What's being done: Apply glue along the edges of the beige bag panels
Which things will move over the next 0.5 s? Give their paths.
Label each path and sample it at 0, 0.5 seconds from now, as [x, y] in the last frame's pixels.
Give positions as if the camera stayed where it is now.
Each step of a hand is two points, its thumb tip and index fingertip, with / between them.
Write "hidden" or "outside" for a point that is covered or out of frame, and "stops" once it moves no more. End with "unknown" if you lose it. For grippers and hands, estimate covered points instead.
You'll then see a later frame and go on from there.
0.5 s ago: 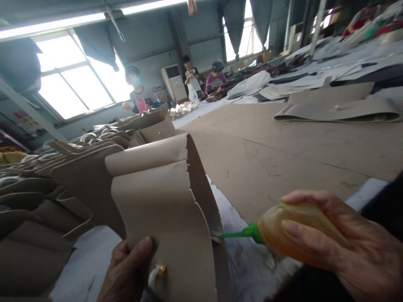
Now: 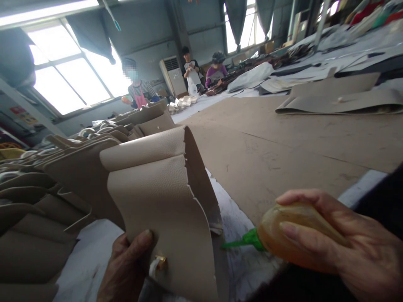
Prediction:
left hand: [152, 229]/[151, 226] [152, 239]/[150, 233]

